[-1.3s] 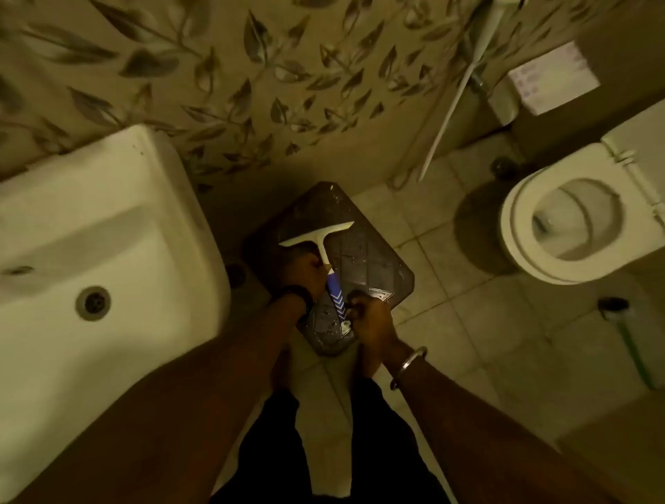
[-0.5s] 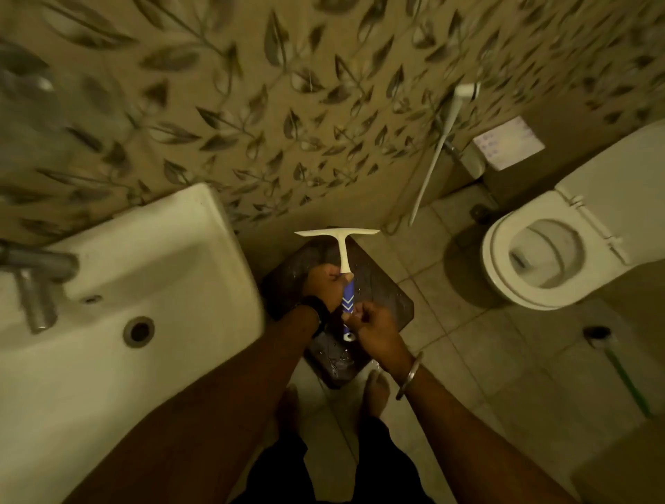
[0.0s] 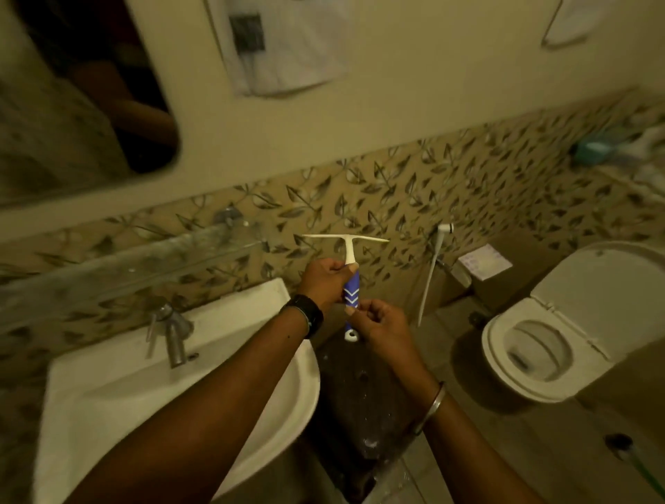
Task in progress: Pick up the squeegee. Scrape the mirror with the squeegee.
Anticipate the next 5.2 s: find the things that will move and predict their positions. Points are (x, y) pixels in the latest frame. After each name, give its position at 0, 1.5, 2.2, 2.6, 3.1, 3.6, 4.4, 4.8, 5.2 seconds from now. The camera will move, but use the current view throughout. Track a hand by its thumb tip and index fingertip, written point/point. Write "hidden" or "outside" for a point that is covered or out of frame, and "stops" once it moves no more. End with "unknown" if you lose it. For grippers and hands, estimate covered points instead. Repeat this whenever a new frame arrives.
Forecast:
white squeegee with blue handle: (351, 276) outside hidden outside outside hidden outside hidden outside
left hand: (353, 268)/(353, 277) outside unknown
right hand: (347, 311)/(347, 313) outside unknown

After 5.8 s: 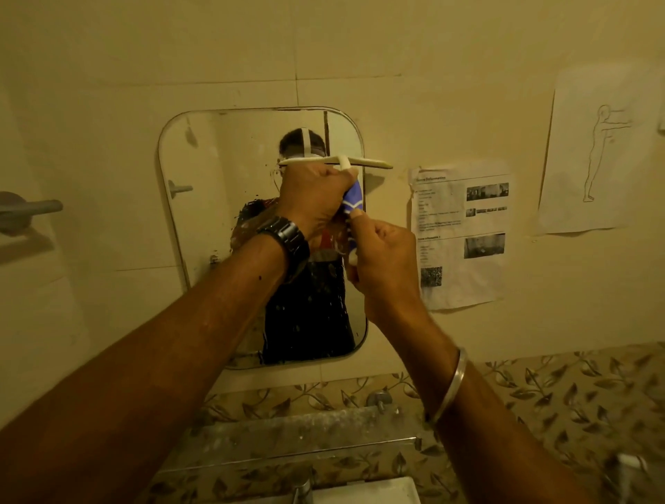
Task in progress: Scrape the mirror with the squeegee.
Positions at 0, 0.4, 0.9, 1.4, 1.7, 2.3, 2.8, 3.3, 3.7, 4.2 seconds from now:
white squeegee with blue handle: (351, 191) (336, 157) (312, 135) (281, 154) (263, 170) (233, 175) (211, 148) (193, 140) (183, 162) (182, 199)
left hand: (353, 170)/(351, 187) (337, 136)/(331, 156) (315, 110)/(310, 137) (284, 132)/(288, 152) (266, 150)/(267, 167) (237, 155)/(241, 176) (215, 125)/(216, 153) (194, 113)/(198, 144) (187, 138)/(195, 155) (185, 176)/(195, 186)
right hand: (354, 211)/(350, 246) (341, 176)/(336, 212) (314, 155)/(308, 193) (283, 179)/(273, 213) (261, 194)/(251, 228) (229, 200)/(213, 231) (210, 172)/(194, 203) (191, 159)/(174, 195) (181, 188)/(171, 224) (181, 222)/(172, 259)

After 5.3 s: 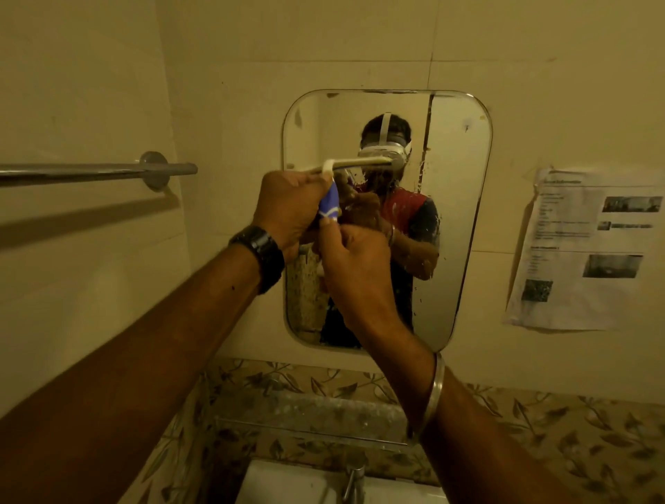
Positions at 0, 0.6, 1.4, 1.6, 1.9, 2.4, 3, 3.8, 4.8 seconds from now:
white squeegee with blue handle: (329, 197) (368, 181) (409, 186) (431, 124) (425, 201) (452, 183) (459, 207) (477, 220) (487, 187)
left hand: (331, 177)/(336, 187) (372, 159)/(374, 182) (412, 157)/(406, 182) (430, 92)/(415, 128) (430, 172)/(422, 195) (453, 156)/(442, 183) (458, 178)/(447, 197) (477, 187)/(466, 207) (488, 154)/(474, 180)
right hand: (329, 222)/(321, 257) (369, 210)/(357, 241) (409, 210)/(399, 244) (431, 149)/(421, 187) (424, 225)/(410, 256) (453, 211)/(440, 245) (463, 230)/(448, 263) (478, 240)/(467, 274) (488, 210)/(475, 247)

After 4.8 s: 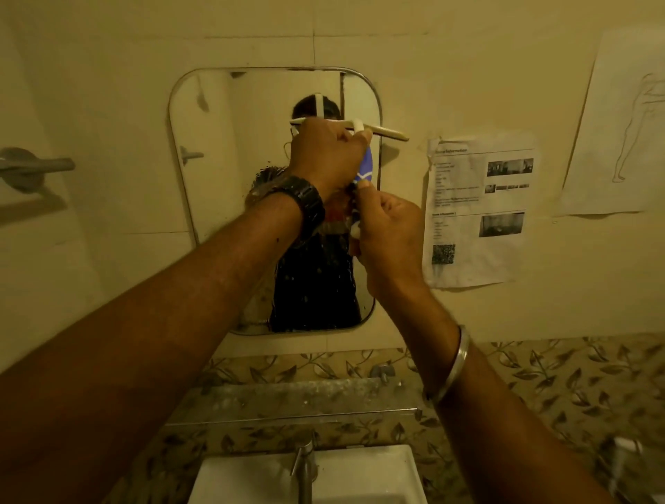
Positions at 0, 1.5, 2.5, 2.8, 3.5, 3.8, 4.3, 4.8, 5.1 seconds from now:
white squeegee with blue handle: (364, 160) (303, 215) (286, 122) (247, 167) (217, 166) (231, 104) (199, 159) (211, 217) (191, 145)
left hand: (365, 128)/(358, 155) (310, 191)/(302, 215) (293, 95)/(279, 125) (253, 144)/(245, 174) (220, 142)/(220, 172) (231, 73)/(229, 113) (197, 133)/(201, 166) (209, 197)/(216, 218) (186, 119)/(198, 141)
right hand: (364, 183)/(354, 219) (297, 245)/(285, 276) (283, 154)/(264, 188) (241, 200)/(230, 232) (202, 196)/(200, 235) (223, 135)/(204, 165) (194, 189)/(189, 228) (201, 247)/(211, 287) (188, 173)/(185, 212)

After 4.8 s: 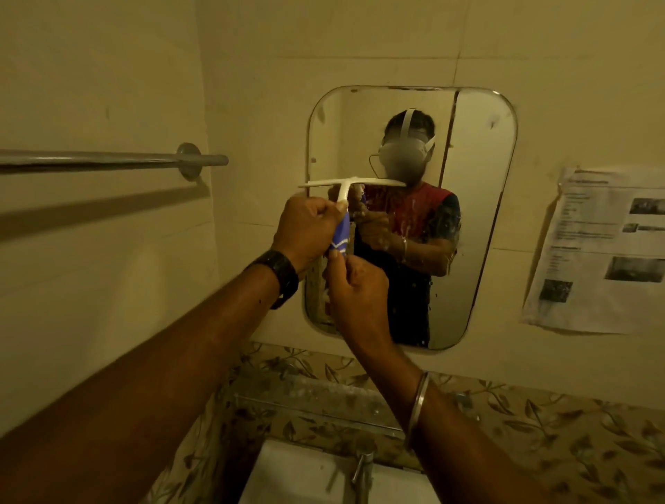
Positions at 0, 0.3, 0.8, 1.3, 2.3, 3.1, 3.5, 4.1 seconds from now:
white squeegee with blue handle: (342, 220) (341, 155) (349, 209) (361, 241) (424, 178) (462, 236) (495, 223) (495, 246)
left hand: (341, 202)/(341, 222) (340, 132)/(344, 151) (348, 189)/(344, 213) (362, 222)/(359, 246) (427, 148)/(420, 177) (467, 212)/(458, 237) (498, 193)/(490, 218) (499, 224)/(494, 246)
right hand: (335, 247)/(333, 285) (337, 180)/(326, 214) (344, 236)/(334, 269) (355, 268)/(348, 301) (421, 202)/(412, 233) (460, 267)/(447, 301) (493, 252)/(476, 282) (490, 280)/(473, 309)

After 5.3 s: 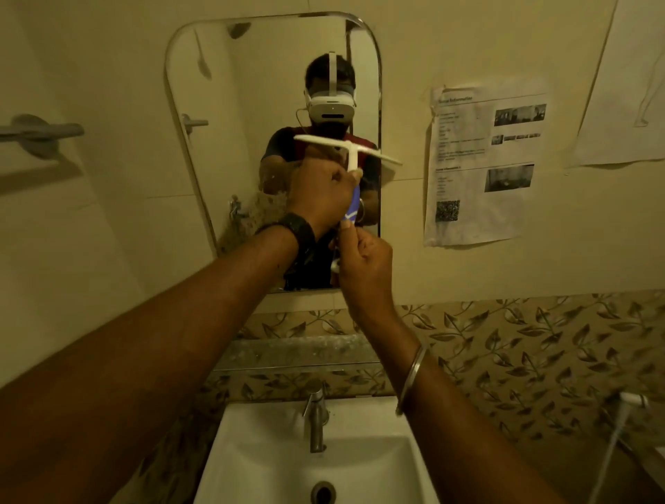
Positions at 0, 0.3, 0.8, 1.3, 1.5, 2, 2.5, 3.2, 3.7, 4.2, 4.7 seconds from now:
white squeegee with blue handle: (352, 191) (339, 214) (314, 232) (300, 177) (277, 223) (241, 165) (210, 156) (199, 180) (215, 219) (236, 257) (247, 236)
left hand: (358, 172)/(352, 194) (344, 196)/(336, 219) (318, 218)/(310, 239) (304, 155)/(302, 179) (282, 204)/(275, 230) (245, 141)/(233, 172) (207, 128)/(212, 164) (187, 152)/(201, 181) (207, 200)/(218, 222) (229, 240)/(240, 259) (241, 219)/(250, 240)
right hand: (347, 224)/(336, 253) (335, 246)/(324, 275) (307, 268)/(297, 296) (292, 211)/(280, 237) (272, 254)/(267, 285) (238, 194)/(231, 226) (212, 184)/(206, 218) (200, 205)/(210, 242) (217, 246)/(224, 279) (240, 286)/(246, 314) (251, 266)/(257, 296)

